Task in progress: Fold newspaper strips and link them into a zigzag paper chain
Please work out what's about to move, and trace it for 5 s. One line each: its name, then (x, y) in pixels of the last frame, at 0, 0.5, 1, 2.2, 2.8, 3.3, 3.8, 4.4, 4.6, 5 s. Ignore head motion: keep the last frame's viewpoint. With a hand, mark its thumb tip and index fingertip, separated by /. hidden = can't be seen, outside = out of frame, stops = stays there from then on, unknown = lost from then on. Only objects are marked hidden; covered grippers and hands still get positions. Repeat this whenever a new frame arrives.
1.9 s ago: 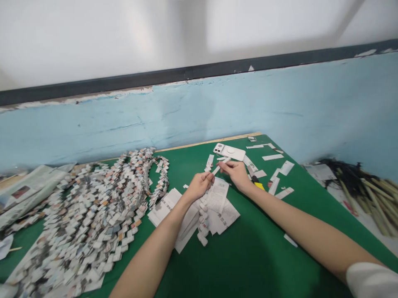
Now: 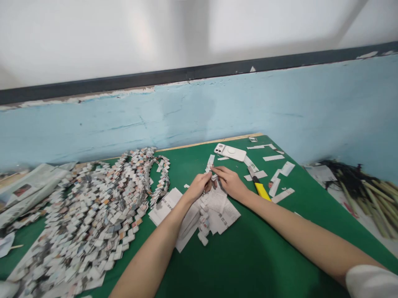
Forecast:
folded newspaper strip: (213, 175) (214, 174) (216, 173) (212, 173) (214, 172) (208, 167) (204, 165) (209, 171) stops
left hand: (213, 171)/(215, 188) (215, 174)/(214, 184) (215, 174)/(213, 186) (211, 170)/(210, 180) (210, 169)/(211, 179) (210, 168)/(211, 175) (208, 167)/(207, 174) (212, 170)/(210, 177) stops
right hand: (220, 175)/(208, 168) (219, 174)/(209, 166) (218, 166)/(224, 177) (212, 173)/(214, 174) (217, 168)/(218, 169) (217, 171)/(217, 171) (214, 174)/(213, 176) (212, 176)/(212, 179) stops

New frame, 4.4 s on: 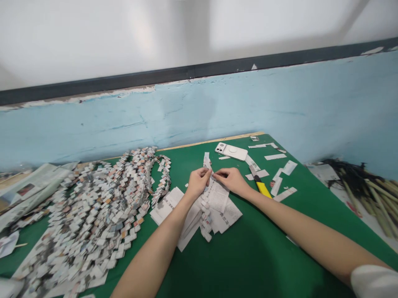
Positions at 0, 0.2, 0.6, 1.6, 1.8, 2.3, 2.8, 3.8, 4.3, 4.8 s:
folded newspaper strip: (210, 170) (210, 170) (211, 168) (206, 165) (202, 162) (218, 167) (214, 169) stops
right hand: (213, 175)/(213, 178) (214, 175)/(214, 179) (214, 175)/(215, 179) (212, 175)/(215, 183) (215, 171)/(216, 177) (217, 168)/(221, 177) (219, 171)/(211, 164) (218, 167)/(213, 162) (218, 170)/(214, 170) (217, 171)/(212, 171)

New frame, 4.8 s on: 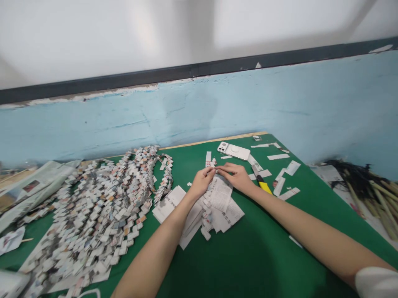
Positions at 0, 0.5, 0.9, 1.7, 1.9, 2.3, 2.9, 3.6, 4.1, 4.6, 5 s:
short zigzag paper chain: (207, 207) (207, 207) (208, 208) (208, 207) (208, 207) (207, 207) (208, 208) (208, 212) (207, 217) (208, 222) (227, 218)
left hand: (217, 169)/(218, 173) (217, 169)/(216, 177) (218, 170)/(220, 175) (215, 170)/(213, 170) (212, 170)/(213, 170) (215, 170)/(215, 168) (210, 169)/(212, 169) (211, 175)/(210, 169) (214, 168)/(214, 174) (217, 172)/(219, 172) (214, 170)/(213, 168)
right hand: (219, 170)/(215, 170) (218, 170)/(218, 173) (221, 169)/(222, 173) (218, 177)/(211, 173) (217, 178)/(210, 173) (218, 173)/(217, 172) (216, 176)/(224, 184) (219, 170)/(218, 176) (222, 170)/(220, 177) (220, 174)/(216, 179) (223, 171)/(220, 173)

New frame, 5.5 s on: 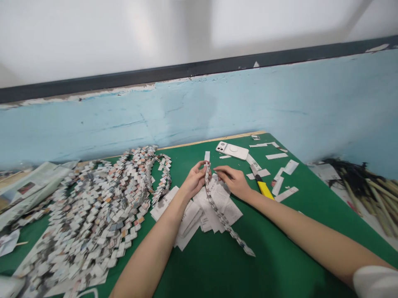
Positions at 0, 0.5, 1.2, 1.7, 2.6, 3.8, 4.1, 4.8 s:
short zigzag paper chain: (221, 216) (220, 218) (221, 219) (220, 220) (226, 222) (227, 222) (228, 221) (232, 224)
left hand: (209, 169)/(209, 163) (214, 173)/(212, 166) (215, 172)/(212, 167) (216, 173)/(212, 170) (215, 171)/(211, 168) (214, 170)/(208, 168) (214, 170)/(208, 168) (216, 173)/(211, 172)
right hand: (219, 172)/(214, 171) (217, 173)/(220, 173) (219, 171)/(219, 177) stops

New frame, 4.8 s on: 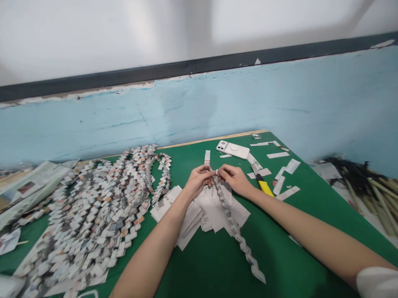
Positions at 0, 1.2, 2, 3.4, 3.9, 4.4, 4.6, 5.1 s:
short zigzag paper chain: (233, 223) (236, 223) (240, 222) (244, 220) (247, 219) stops
left hand: (217, 172)/(211, 171) (210, 166)/(214, 171) (218, 174)/(216, 171) (213, 168)/(213, 172) (216, 169)/(215, 175) (214, 168)/(215, 174) (213, 169)/(214, 172) (217, 174)/(216, 170)
right hand: (219, 170)/(220, 178) (218, 179)/(214, 180) (222, 171)/(223, 178) (223, 168)/(221, 171) (222, 180)/(217, 179) (221, 183)/(214, 180) (222, 181)/(215, 178) (223, 178)/(216, 175)

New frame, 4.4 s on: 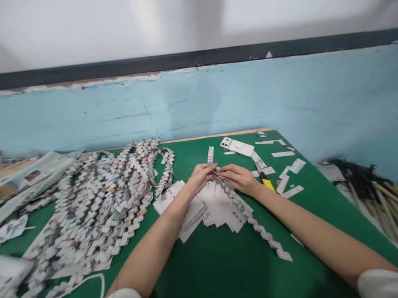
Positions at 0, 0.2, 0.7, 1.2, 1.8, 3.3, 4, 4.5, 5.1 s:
short zigzag paper chain: (249, 216) (249, 214) (248, 214) (247, 213) (248, 214) (247, 213) (249, 215) (251, 212) (252, 208)
right hand: (224, 180)/(217, 176) (225, 178)/(218, 174) (226, 174)/(219, 171) (226, 174)/(220, 171) (225, 172)/(220, 170) (222, 168)/(222, 169) (222, 170)/(223, 174) (223, 169)/(223, 173) (223, 167)/(222, 169)

